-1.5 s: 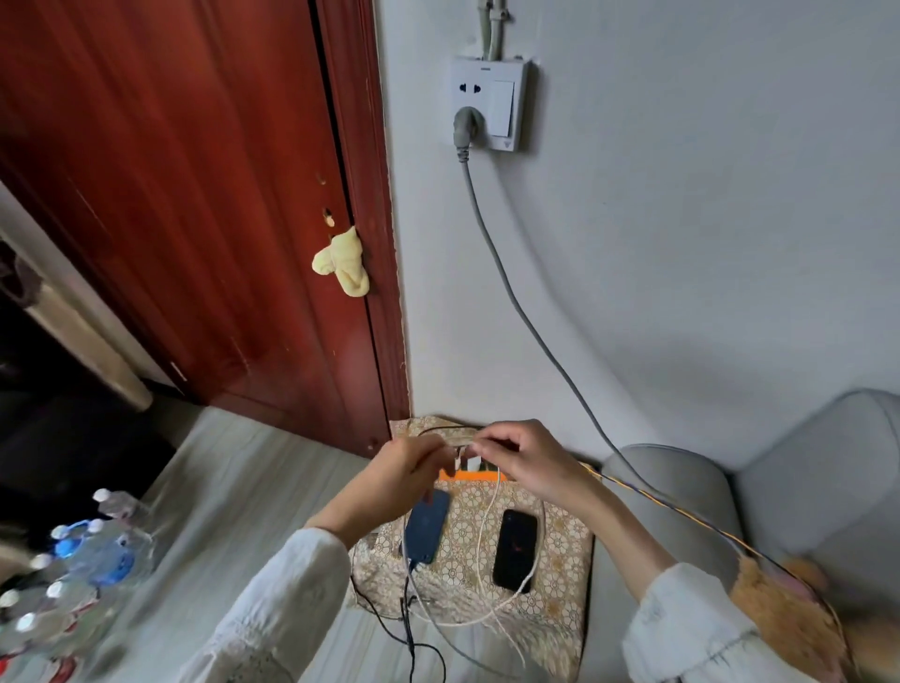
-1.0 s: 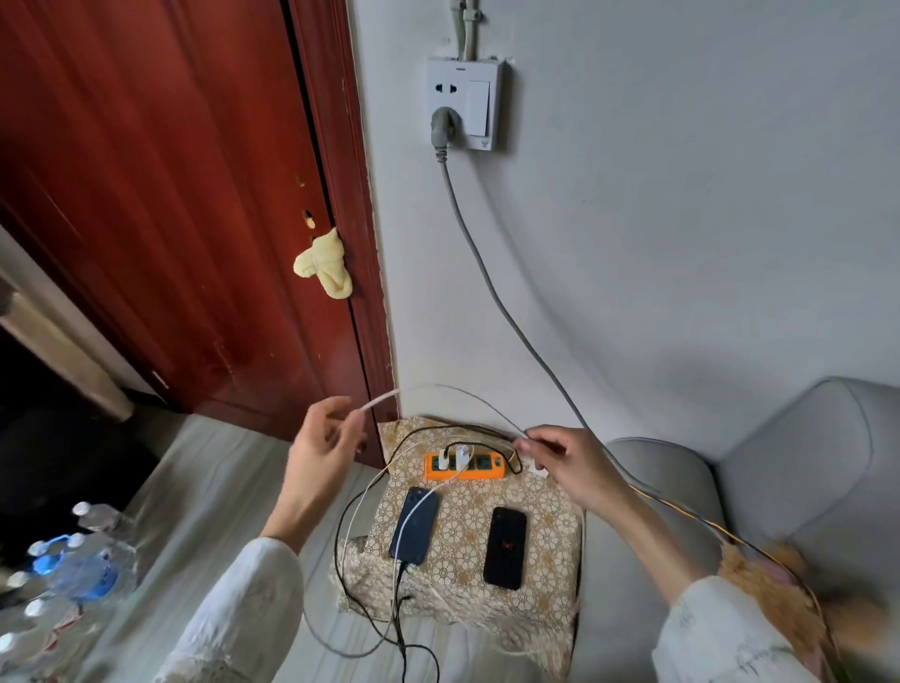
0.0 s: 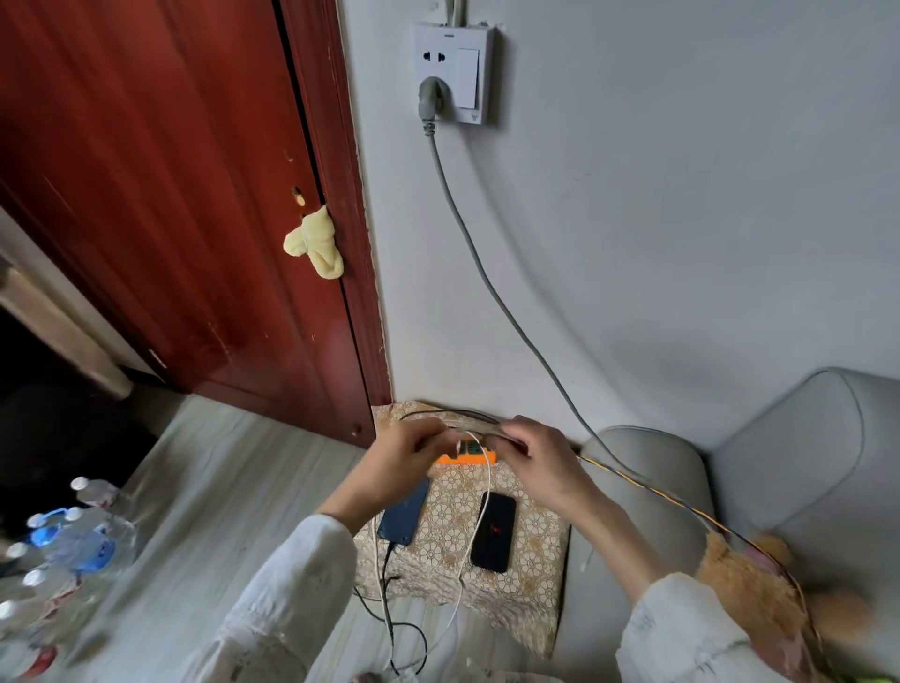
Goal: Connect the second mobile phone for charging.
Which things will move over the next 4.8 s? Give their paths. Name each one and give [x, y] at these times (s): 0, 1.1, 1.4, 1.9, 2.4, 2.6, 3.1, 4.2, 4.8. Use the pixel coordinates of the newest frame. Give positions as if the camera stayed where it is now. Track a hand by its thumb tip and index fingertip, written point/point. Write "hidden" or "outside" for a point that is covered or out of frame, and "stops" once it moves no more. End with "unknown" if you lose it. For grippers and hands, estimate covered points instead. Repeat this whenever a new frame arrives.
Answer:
black phone with red emblem: [494, 531] [494, 531] [491, 526] [497, 536] [476, 486] [479, 412] [461, 229] [439, 152] [494, 317]
white charging cable: [475, 441] [401, 540] [406, 569] [397, 547] [401, 471] [390, 423] [325, 427] [310, 468] [445, 423]
left hand: [459, 434]/[454, 457] [405, 532]/[417, 544] [405, 542]/[416, 559] [392, 523]/[398, 543] [395, 467]/[406, 473] [383, 423]/[400, 408] [362, 256]/[380, 245] [364, 201]/[365, 229] [394, 466]/[381, 476]
right hand: [486, 440]/[484, 450] [506, 529]/[507, 520] [484, 515]/[506, 526] [476, 531]/[504, 537] [473, 470]/[472, 485] [488, 391]/[471, 408] [457, 188]/[461, 222] [411, 122]/[435, 140] [468, 304]/[497, 295]

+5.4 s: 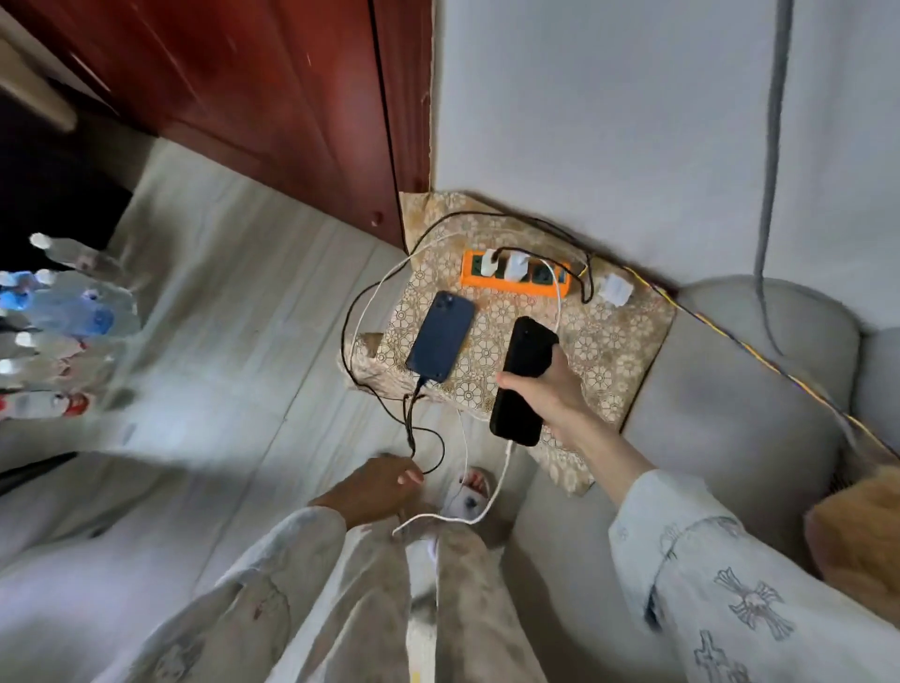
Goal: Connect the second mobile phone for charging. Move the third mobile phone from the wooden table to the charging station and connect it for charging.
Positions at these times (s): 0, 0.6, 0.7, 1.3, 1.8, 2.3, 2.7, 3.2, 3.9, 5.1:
black phone with red emblem: [525, 380] [492, 351] [490, 352] [480, 356] [472, 353] stops
white charging cable: [457, 520] [439, 444] [439, 444] [439, 444] [439, 444] hidden hidden hidden hidden hidden
left hand: [410, 479]/[421, 478] [405, 382]/[426, 342] [406, 383]/[426, 343] [395, 409]/[402, 367] outside unknown
right hand: [494, 379]/[530, 356] [465, 350]/[514, 327] [462, 354]/[508, 330] [457, 375]/[474, 356] [91, 658]/[119, 611] unknown

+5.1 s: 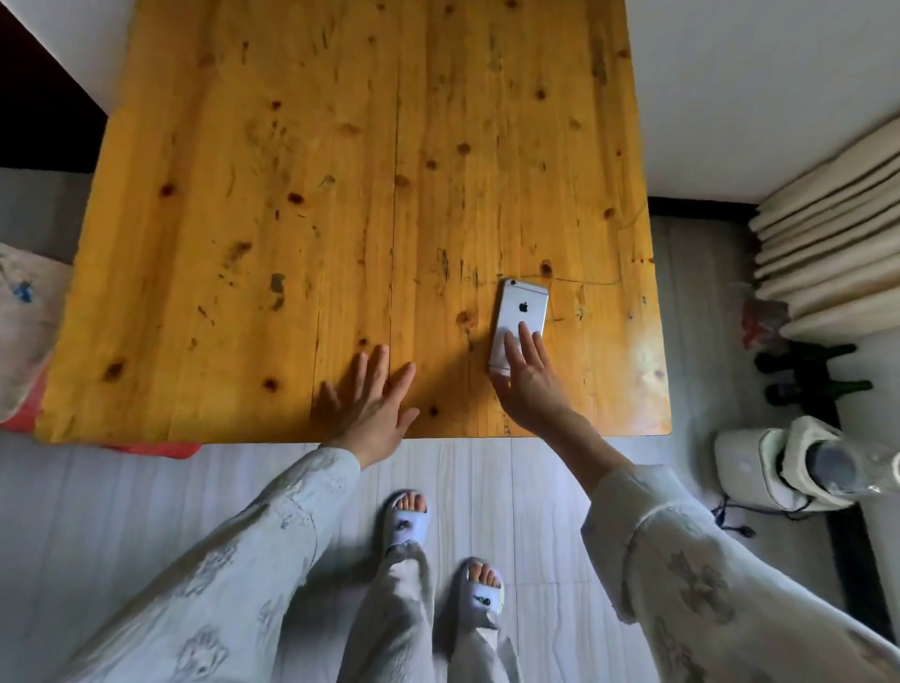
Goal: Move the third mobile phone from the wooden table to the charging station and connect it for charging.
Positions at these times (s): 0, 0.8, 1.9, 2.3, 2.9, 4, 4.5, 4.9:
silver iPhone: [519, 325] [508, 389] outside hidden hidden hidden hidden hidden
left hand: [415, 407]/[412, 358] [415, 413]/[410, 358] outside unknown
right hand: [493, 371]/[510, 328] [480, 393]/[538, 394] outside unknown

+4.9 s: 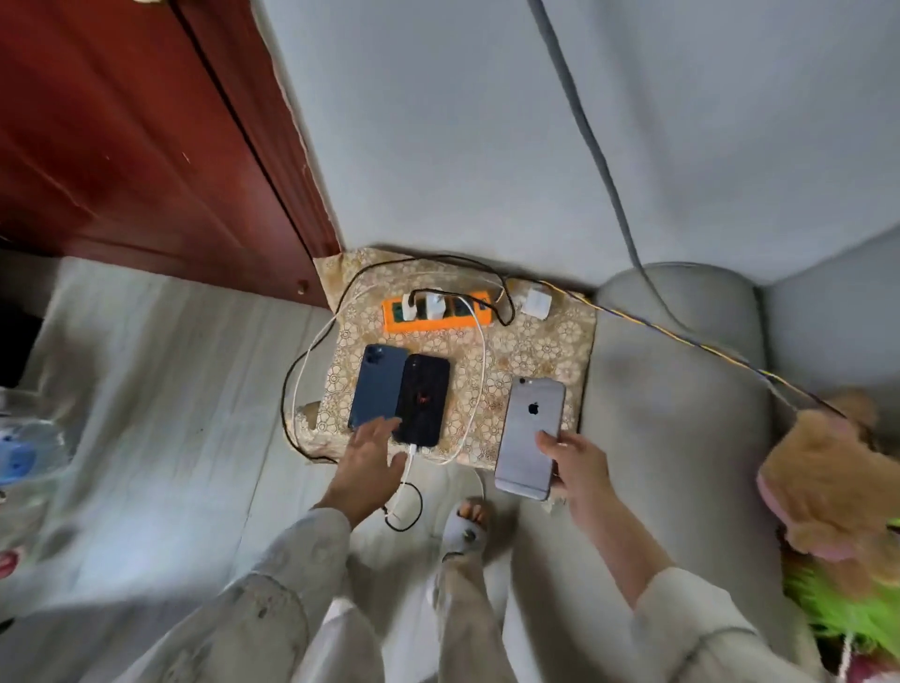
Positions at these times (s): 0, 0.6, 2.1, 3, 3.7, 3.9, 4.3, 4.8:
silver iPhone: [530, 437] [486, 401] stops
white charger adapter with cable: [536, 303] [536, 303] [501, 324] [509, 322] [500, 310] [471, 291] stops
black braided charging cable: [363, 269] [363, 269] [363, 269] [447, 270] [364, 272] stops
left hand: [401, 448]/[394, 413] [425, 429]/[393, 367] stops
right hand: [533, 437]/[539, 435] [492, 400]/[490, 412] [488, 309]/[484, 313] [451, 265]/[455, 268] [489, 314]/[499, 301] [469, 304]/[468, 284] [476, 303]/[467, 278] [483, 307]/[472, 280]

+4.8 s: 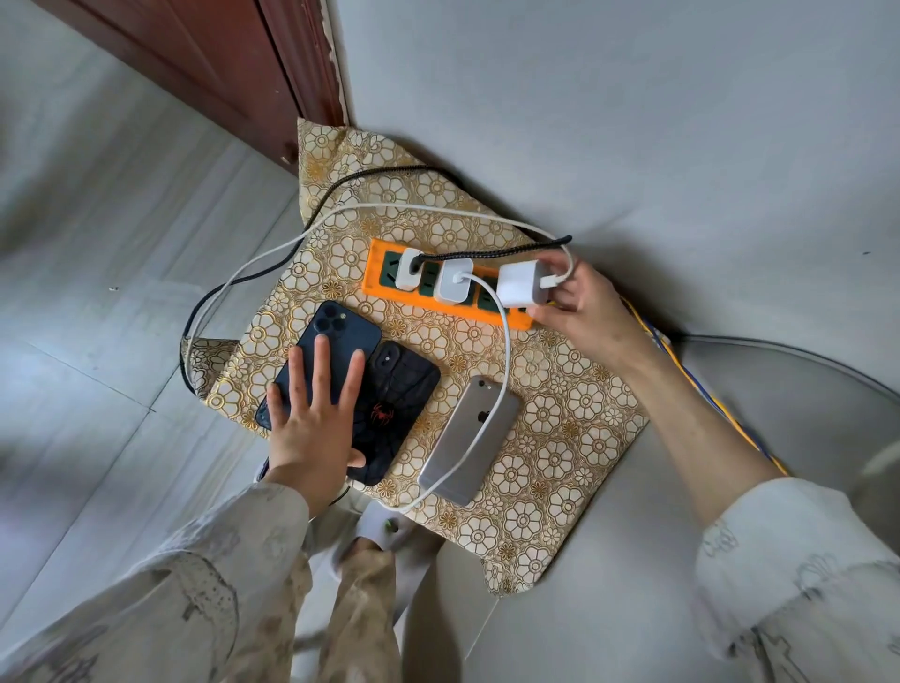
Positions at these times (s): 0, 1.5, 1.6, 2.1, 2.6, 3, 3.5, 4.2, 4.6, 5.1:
white charger adapter with cable: [522, 283] [496, 293] [496, 292] [494, 290] [494, 303] [504, 305] [515, 314] [525, 330] [538, 350] [522, 351]
black braided charging cable: [359, 173] [359, 173] [359, 173] [359, 173] [359, 173] [359, 173] [359, 173] [359, 173] [359, 173] [445, 316]
left hand: [373, 451]/[347, 346] [374, 450]/[348, 344] [375, 451]/[350, 346] [372, 451]/[350, 344] [371, 448]/[351, 343] [376, 389]/[363, 332] [446, 308]/[448, 258] [479, 304]/[473, 289] [648, 264]/[618, 269] [561, 301]/[588, 302]
right hand: [526, 316]/[527, 264] [493, 311]/[497, 270] [494, 314]/[497, 280] [487, 310]/[496, 266] [503, 281]/[496, 277] [518, 275]/[495, 279] [525, 304]/[506, 289] [562, 309]/[539, 304] [508, 345]/[520, 331] [475, 357]/[457, 358]

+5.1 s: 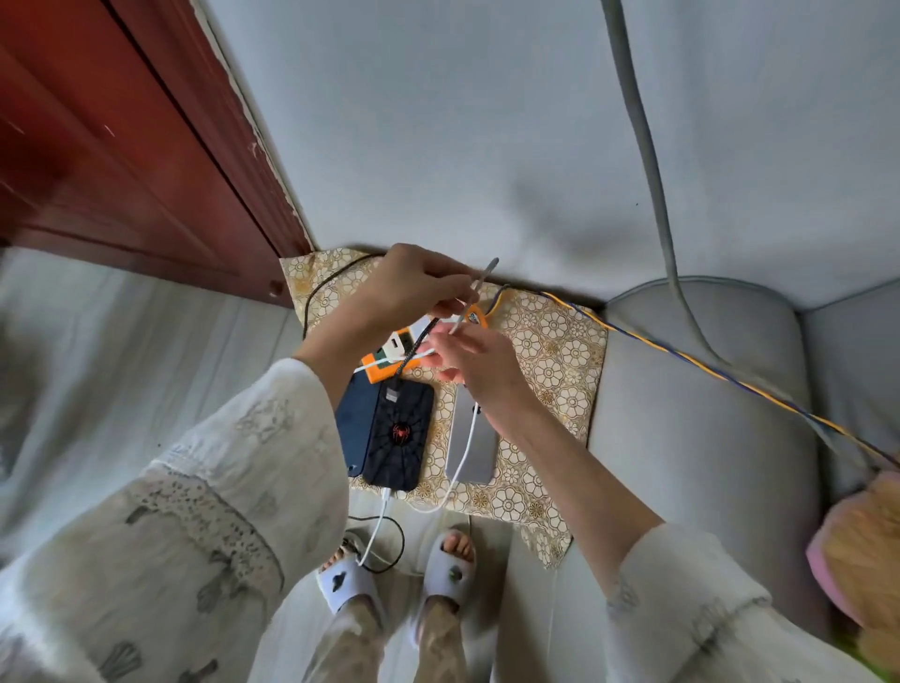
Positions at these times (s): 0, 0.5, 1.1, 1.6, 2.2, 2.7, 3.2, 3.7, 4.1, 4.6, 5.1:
white charger adapter with cable: [453, 317] [450, 316] [451, 318] [451, 318] [452, 320] [447, 327] [404, 361] [429, 475] hidden [474, 459] [452, 329]
black braided charging cable: [419, 342] [410, 302] [406, 279] [414, 275] [442, 303] [128, 320] stops
left hand: [462, 282]/[477, 278] [391, 335]/[398, 326] [381, 314]/[394, 310] [391, 320]/[399, 317] [395, 330]/[405, 322] [314, 458]/[321, 469] [214, 267]/[259, 297] outside unknown
right hand: [433, 337]/[423, 342] [445, 340]/[430, 335] [466, 390]/[449, 392] [469, 388]/[453, 387] [469, 388]/[453, 384] [444, 362]/[432, 356] [297, 573]/[283, 579] [602, 455]/[516, 442] [567, 504]/[442, 566] [517, 492]/[481, 459] [515, 487]/[498, 491]

